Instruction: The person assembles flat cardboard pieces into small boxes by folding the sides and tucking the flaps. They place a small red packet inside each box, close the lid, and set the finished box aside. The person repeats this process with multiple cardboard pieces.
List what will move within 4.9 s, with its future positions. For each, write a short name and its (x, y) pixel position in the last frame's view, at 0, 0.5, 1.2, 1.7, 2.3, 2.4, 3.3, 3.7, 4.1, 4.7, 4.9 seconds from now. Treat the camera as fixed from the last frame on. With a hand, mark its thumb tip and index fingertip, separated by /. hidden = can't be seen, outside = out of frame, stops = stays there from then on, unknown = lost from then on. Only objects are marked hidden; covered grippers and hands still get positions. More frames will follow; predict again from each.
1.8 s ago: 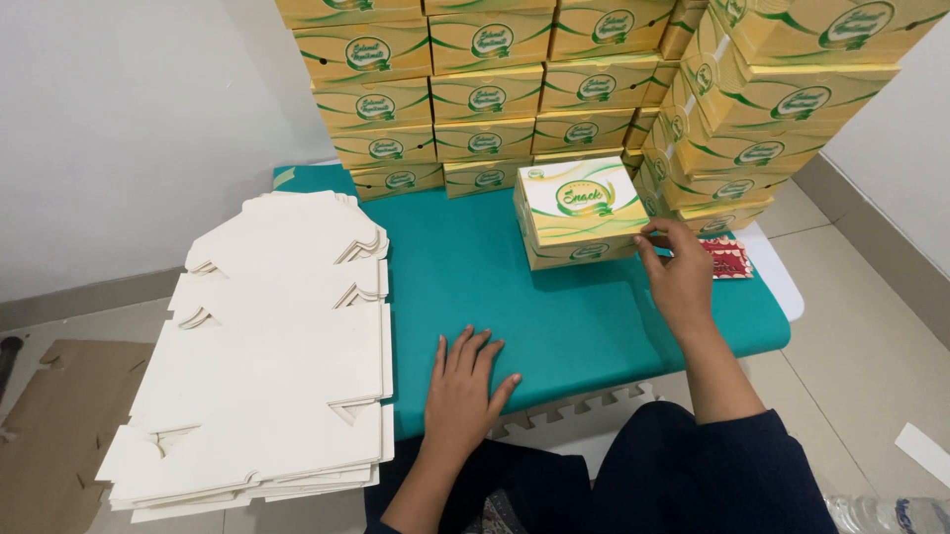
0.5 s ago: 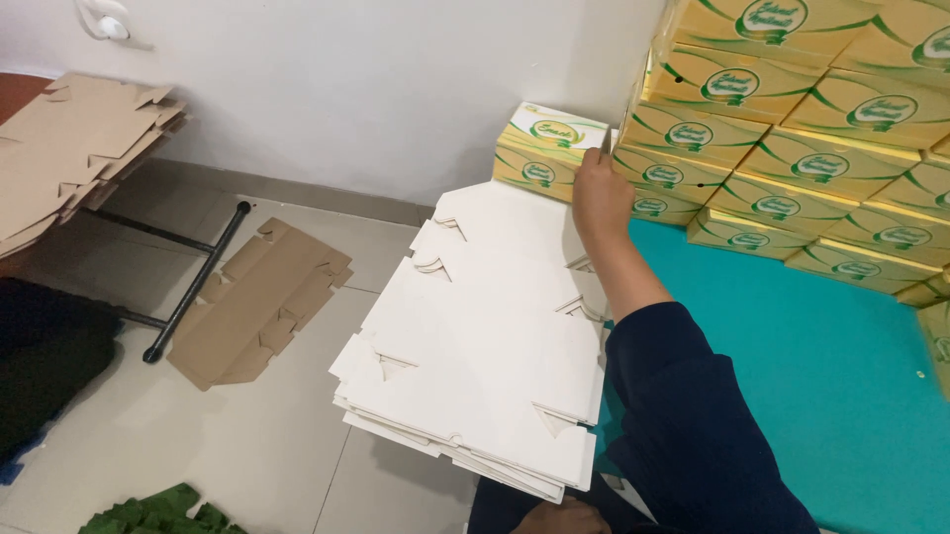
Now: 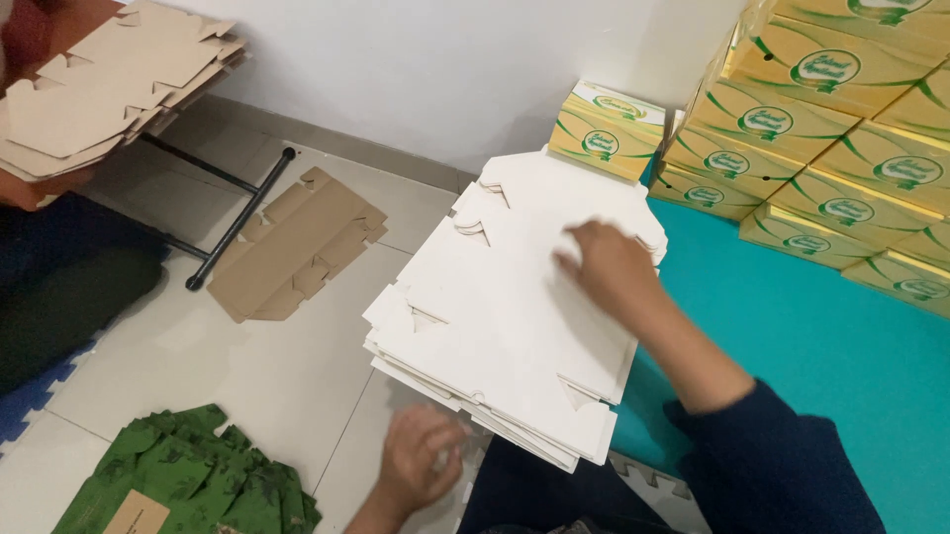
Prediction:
flat white and yellow cardboard box blank: (512, 297) (519, 305) (513, 315) (622, 408) (768, 372) (899, 338) (832, 428) (803, 398) (801, 398) (807, 400) (808, 401)
left hand: (452, 445)/(461, 434) (397, 387)/(424, 375) (416, 407)/(437, 407) (545, 468)/(556, 477) outside/(703, 509) (721, 511)/(738, 458) outside outside/(766, 492) outside/(754, 482) outside/(737, 467) outside/(737, 472)
right hand: (558, 256)/(566, 232) (538, 433)/(517, 402) (563, 458)/(556, 442) outside/(737, 526) outside outside outside (805, 525)/(803, 495) outside/(848, 532) (801, 528)/(796, 507) (791, 516)/(816, 490)

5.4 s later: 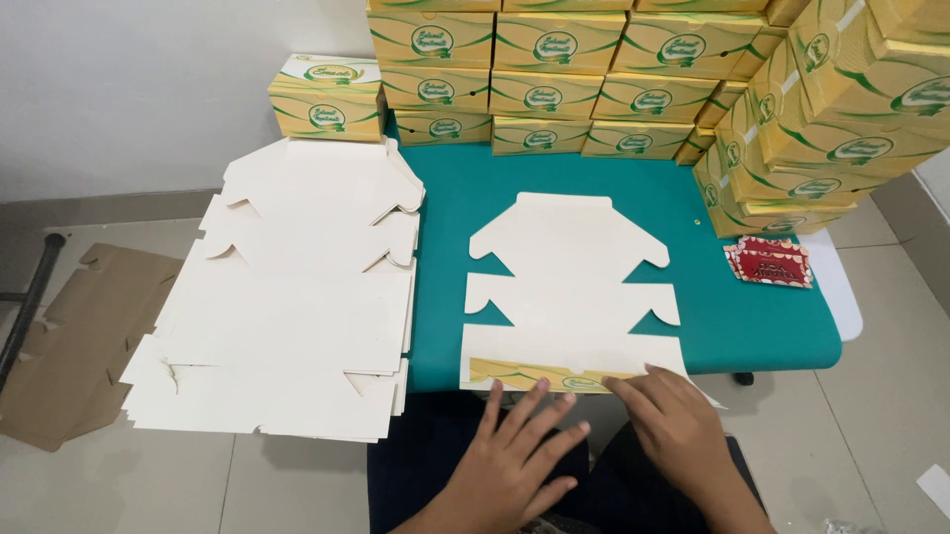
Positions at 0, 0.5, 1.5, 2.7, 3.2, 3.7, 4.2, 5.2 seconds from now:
flat white and yellow cardboard box blank: (573, 297) (571, 284) (573, 290) (584, 276) (578, 273) (576, 274) (578, 276) (592, 301)
left hand: (579, 479)/(587, 427) (567, 408)/(553, 338) (546, 400)/(521, 337) (510, 302)/(498, 266) (560, 392)/(552, 343) (563, 403)/(551, 340) (552, 400)/(528, 344) (444, 381)/(473, 351)
right hand: (631, 398)/(609, 380) (599, 266)/(583, 251) (626, 341)/(626, 348) (606, 357)/(608, 329) (556, 355)/(555, 347) (606, 347)/(596, 342) (654, 352)/(646, 346) (543, 379)/(508, 361)

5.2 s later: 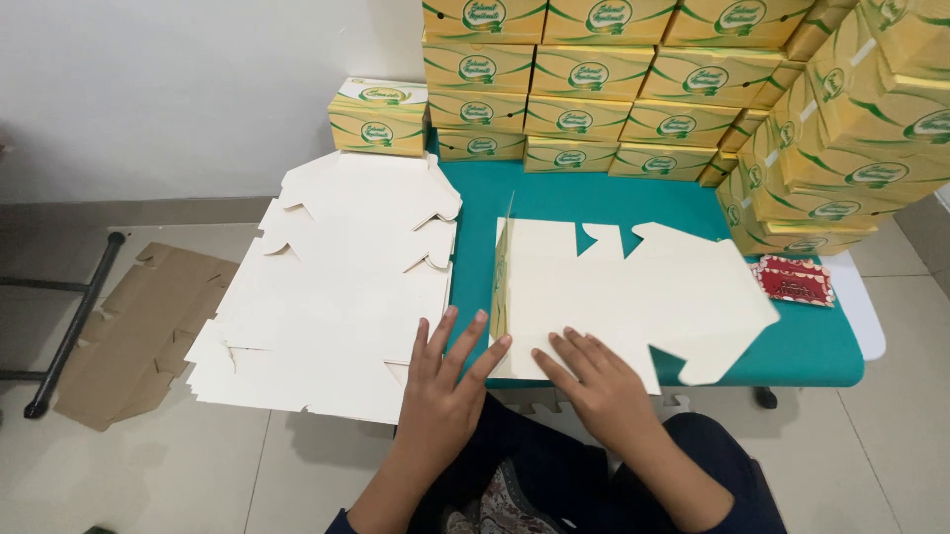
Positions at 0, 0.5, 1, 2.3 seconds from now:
flat white and yellow cardboard box blank: (616, 300) (587, 299) (589, 296) (583, 286)
left hand: (478, 365)/(507, 337) (443, 363)/(445, 361) (484, 383)/(484, 337) (524, 404)/(500, 336)
right hand: (567, 373)/(535, 354) (547, 407)/(543, 367) (490, 374)/(482, 346) (558, 312)/(570, 294)

